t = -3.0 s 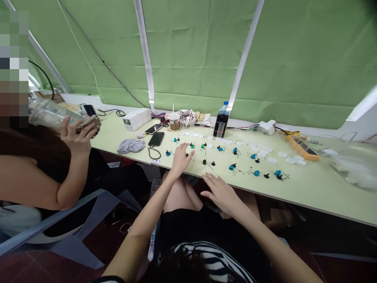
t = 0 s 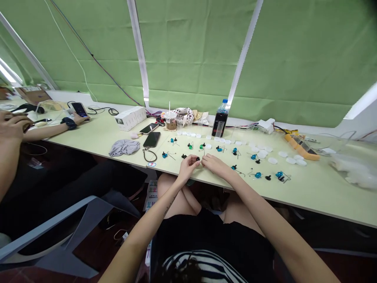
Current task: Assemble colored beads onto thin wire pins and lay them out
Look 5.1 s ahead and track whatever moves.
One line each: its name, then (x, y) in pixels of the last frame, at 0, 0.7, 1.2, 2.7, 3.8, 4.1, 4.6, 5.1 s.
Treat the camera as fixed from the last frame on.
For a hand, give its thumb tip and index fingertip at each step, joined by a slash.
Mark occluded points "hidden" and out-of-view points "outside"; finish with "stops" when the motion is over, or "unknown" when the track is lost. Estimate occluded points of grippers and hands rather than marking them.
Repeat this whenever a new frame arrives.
black bead: (198, 159) (199, 160) (199, 161) (206, 164) (207, 165) (206, 165) (207, 167) (209, 168)
thin wire pin: hidden (224, 148) hidden hidden (209, 162) (210, 164) (209, 162) (211, 161)
left hand: (200, 162)/(199, 159) (201, 163)/(201, 160) (201, 163)/(202, 161) (209, 167)/(210, 164) (210, 169)/(211, 164) (208, 168)/(210, 164) (209, 171)/(210, 167) (211, 173)/(211, 168)
right hand: (205, 164)/(204, 167) (220, 158)/(218, 158) (219, 172)/(218, 175) (216, 158)/(215, 157) (211, 161)/(209, 163) (214, 161)/(214, 161) stops

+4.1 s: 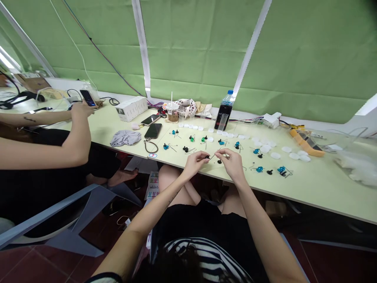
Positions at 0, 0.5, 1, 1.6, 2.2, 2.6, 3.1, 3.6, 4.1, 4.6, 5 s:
thin wire pin: (211, 156) (211, 154) (212, 153) (210, 151) (208, 149) (209, 149) (209, 150) (206, 149) (210, 150) stops
left hand: (209, 160)/(211, 156) (210, 163)/(210, 159) (212, 165)/(212, 160) (209, 159)/(210, 160) (208, 158)/(208, 158) (212, 160)/(213, 157) (212, 161)/(213, 160) (209, 159)/(209, 160) (213, 159)/(211, 164) stops
right hand: (216, 153)/(215, 153) (214, 152)/(212, 153) (216, 153)/(214, 153) (215, 156)/(214, 156) (215, 162)/(217, 162) (215, 158)/(214, 164) (214, 158)/(213, 164) (212, 157)/(211, 163) (224, 166)/(221, 164) (224, 167)/(219, 166) (222, 169)/(218, 167)

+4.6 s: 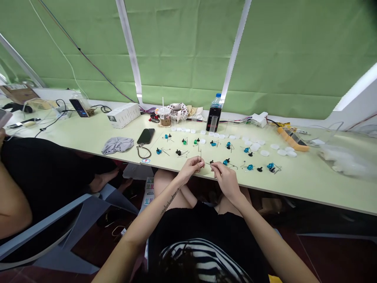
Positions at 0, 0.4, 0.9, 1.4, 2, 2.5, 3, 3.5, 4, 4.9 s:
left hand: (204, 162)/(204, 166) (205, 163)/(205, 167) (205, 163)/(204, 165) (204, 164)/(205, 158) (206, 167)/(204, 164) (207, 167)/(204, 164) (208, 168)/(204, 165) (208, 169)/(203, 165) (205, 165)/(205, 162) (207, 169)/(204, 164)

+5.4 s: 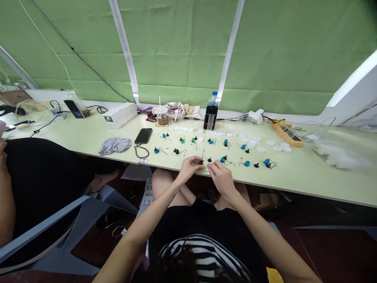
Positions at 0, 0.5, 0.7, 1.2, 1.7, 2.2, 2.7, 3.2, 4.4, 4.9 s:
thin wire pin: (203, 154) (202, 156) (204, 157) (204, 158) (201, 155) (201, 156) (202, 156) (198, 154) stops

